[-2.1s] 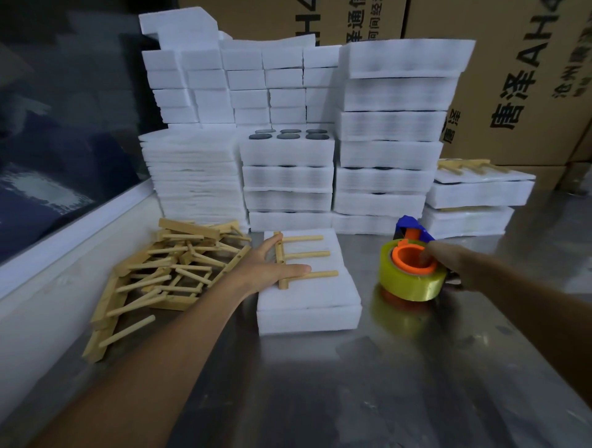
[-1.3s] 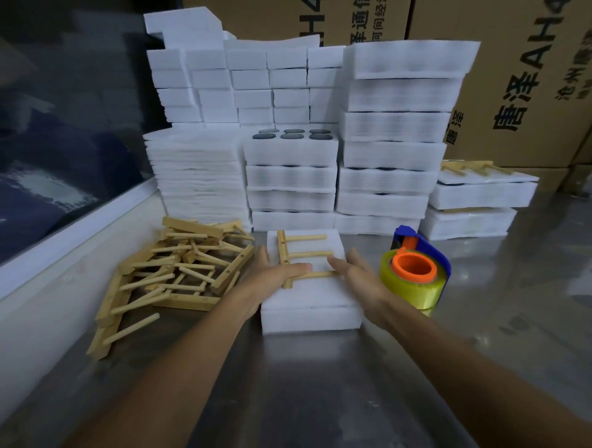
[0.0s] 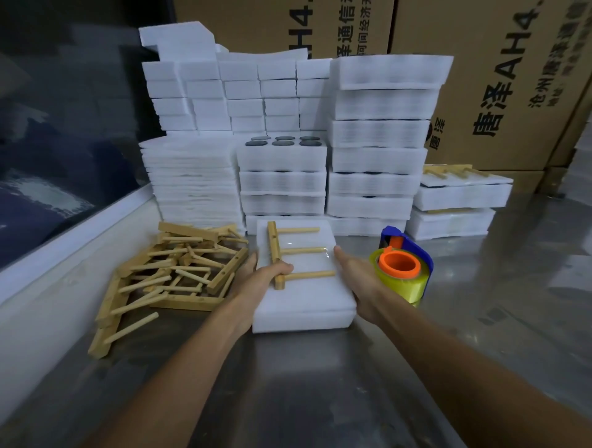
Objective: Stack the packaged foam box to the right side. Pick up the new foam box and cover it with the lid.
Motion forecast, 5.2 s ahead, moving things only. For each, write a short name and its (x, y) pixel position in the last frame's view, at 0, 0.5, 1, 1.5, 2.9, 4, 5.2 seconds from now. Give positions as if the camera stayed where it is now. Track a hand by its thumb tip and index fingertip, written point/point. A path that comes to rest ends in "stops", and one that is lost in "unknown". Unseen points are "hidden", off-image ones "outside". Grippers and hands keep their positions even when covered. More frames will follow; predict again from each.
taped white foam box with wooden frame: (302, 275) (312, 267) (355, 255) (476, 207) (475, 159) (465, 156) (465, 156)
left hand: (292, 267)/(285, 254) (292, 261)/(293, 256) (297, 220)/(298, 231) (306, 299)/(298, 286) (335, 280)/(319, 260) (296, 223)/(283, 212) (368, 92)/(342, 72)
right hand: (333, 248)/(324, 259) (358, 237)/(328, 248) (377, 245)/(366, 236) (507, 216)/(514, 233) (481, 143)/(509, 171) (346, 180)/(348, 175) (425, 63)/(447, 71)

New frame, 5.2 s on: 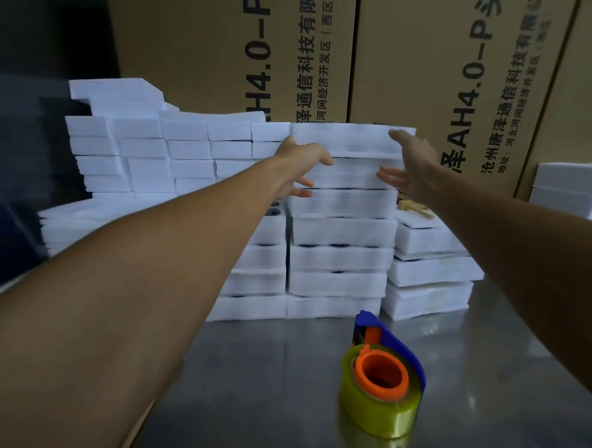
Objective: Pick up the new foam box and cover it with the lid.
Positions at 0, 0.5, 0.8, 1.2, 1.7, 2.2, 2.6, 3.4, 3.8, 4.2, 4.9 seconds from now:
white foam box holding six glass cups: (352, 140) (351, 138) (333, 142) (280, 210) (256, 354) (271, 400) (272, 405) (267, 432) stops
thin white foam lid: hidden hidden hidden hidden hidden hidden hidden (107, 213) (107, 209) (103, 209) (98, 199)
left hand: (329, 161)/(299, 138) (315, 154)/(295, 131) (279, 137)/(262, 147) (209, 205)/(219, 224) (209, 414)/(219, 392) outside (227, 438)/outside (148, 242)/(133, 208) (149, 227)/(150, 214) (142, 227)/(146, 223) (126, 227)/(135, 232)
right hand: (388, 132)/(411, 140) (401, 128)/(406, 143) (390, 124)/(393, 142) (352, 207)/(350, 207) (313, 309)/(319, 312) (292, 379)/(281, 358) (290, 385)/(280, 366) (302, 357)/(295, 352) (303, 331)/(295, 331) (301, 327)/(293, 328) (302, 347)/(294, 350)

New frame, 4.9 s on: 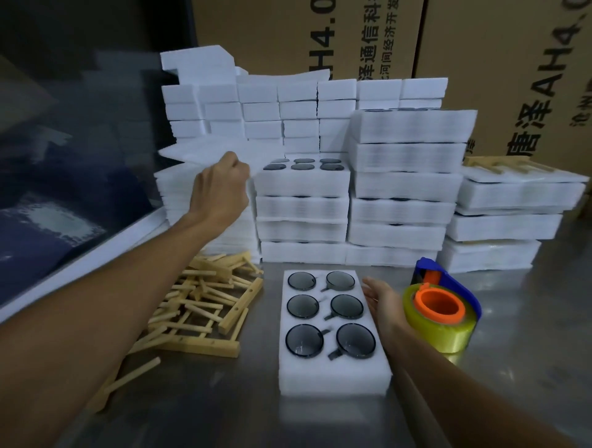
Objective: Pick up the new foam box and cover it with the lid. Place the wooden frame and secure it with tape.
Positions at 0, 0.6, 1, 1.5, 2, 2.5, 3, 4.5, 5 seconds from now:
thin white foam lid: (211, 151) (318, 243) (328, 289) (332, 323) (330, 326) (330, 330) (328, 326) (332, 318) (332, 318)
three-peg wooden frame: (232, 304) (232, 304) (232, 304) (232, 304) (232, 304) (232, 304) (232, 304) (242, 296) (264, 243)
left hand: (230, 175)/(234, 179) (285, 305)/(292, 302) (305, 300)/(281, 278) (313, 322)/(284, 298) (303, 308)/(283, 314) (305, 312)/(292, 283) (307, 299)/(291, 283) (243, 297)/(243, 294) (255, 235)/(258, 238)
right hand: (363, 282)/(354, 286) (363, 264)/(361, 268) (347, 302)/(350, 310) (351, 312)/(371, 293) (352, 315)/(360, 303) (350, 310)/(355, 303) (340, 301)/(359, 279) (337, 287)/(340, 281) (340, 286)/(345, 299)

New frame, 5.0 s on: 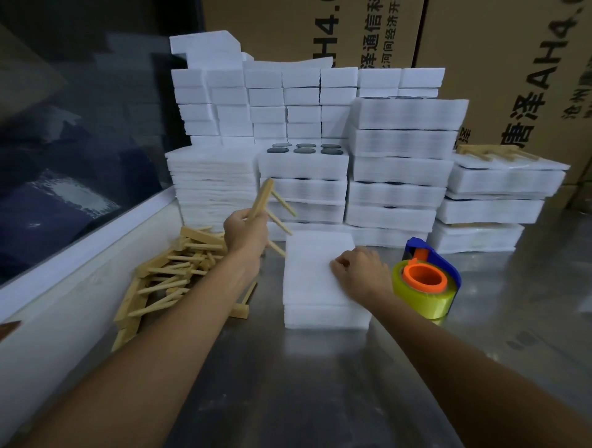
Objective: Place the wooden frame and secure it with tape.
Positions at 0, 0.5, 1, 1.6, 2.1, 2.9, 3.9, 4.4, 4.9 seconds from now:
blue and orange tape dispenser: (426, 282) (426, 282) (426, 282) (426, 282) (426, 282) (420, 281) (363, 231) (351, 234) (366, 228)
three-peg wooden frame: (268, 217) (324, 243) (319, 254) stops
left hand: (260, 211)/(262, 213) (307, 238)/(303, 250) (308, 247)/(299, 262) (310, 253)/(296, 263) (318, 252)/(309, 238) (349, 273)/(309, 240) (359, 237)/(342, 185) (335, 224)/(332, 204) (320, 192)/(299, 172)
right hand: (336, 260)/(341, 271) (328, 252)/(335, 276) (327, 256)/(338, 250) (328, 260)/(337, 253) (337, 262)/(340, 251) (427, 274)/(443, 276) (373, 227)/(360, 189) (355, 187)/(347, 217) (348, 178)/(370, 211)

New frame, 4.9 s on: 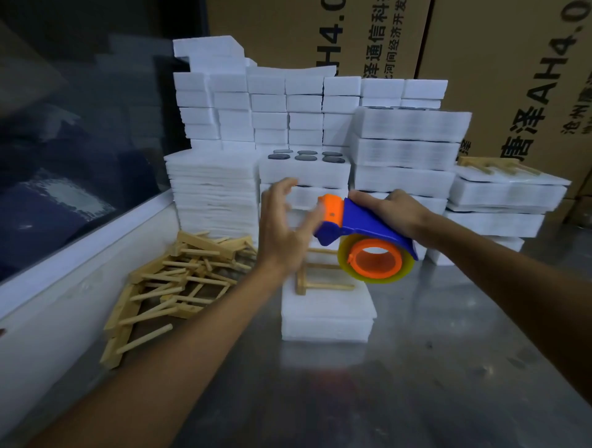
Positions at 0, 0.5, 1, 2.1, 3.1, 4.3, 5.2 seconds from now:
blue and orange tape dispenser: (368, 240) (367, 239) (372, 255) (375, 246) (371, 255) (370, 258) (382, 257)
left hand: (323, 202)/(301, 180) (314, 241)/(318, 235) (308, 235)/(305, 230) (248, 257)/(252, 249) (259, 284)/(272, 281) (274, 293)/(276, 299) (343, 285)/(313, 243)
right hand: (350, 188)/(372, 222) (340, 189)/(373, 220) (340, 212)/(369, 238) (331, 231)/(369, 231) (328, 245)/(361, 232) (324, 246)/(359, 236) (347, 240)/(379, 242)

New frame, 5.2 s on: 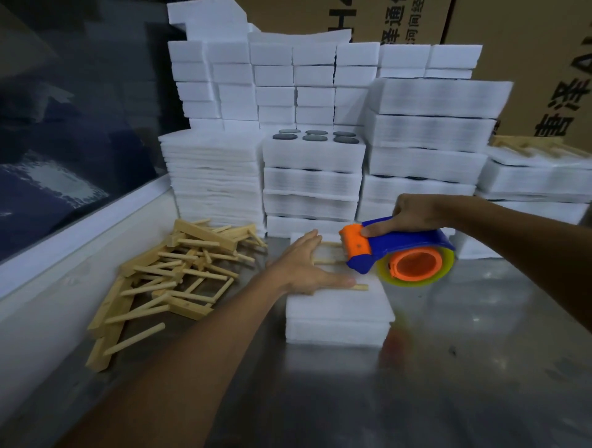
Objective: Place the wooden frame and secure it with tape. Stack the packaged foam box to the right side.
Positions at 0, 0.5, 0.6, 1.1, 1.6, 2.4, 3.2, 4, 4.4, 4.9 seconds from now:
blue and orange tape dispenser: (402, 252) (483, 264) (472, 268) (428, 275) (424, 274) (430, 286) (434, 273) (454, 278) stops
thin white foam lid: (338, 294) (338, 294) (338, 294) (338, 294) (338, 294) (338, 294) (338, 294) (338, 275) stops
left hand: (355, 282)/(322, 233) (353, 284)/(325, 238) (351, 283)/(326, 238) (350, 281)/(324, 236) (354, 282)/(323, 237) (354, 280)/(322, 235) (355, 281)/(323, 236) (309, 240)/(309, 239) (306, 247)/(307, 253) (310, 252)/(313, 244)
right hand: (362, 232)/(396, 234) (424, 252)/(466, 242) (413, 260)/(451, 239) (373, 272)/(404, 249) (370, 269)/(400, 258) (383, 261)/(419, 254) (424, 264)/(460, 278) (361, 250)/(355, 268) (354, 248)/(354, 266) (363, 260)/(350, 269)

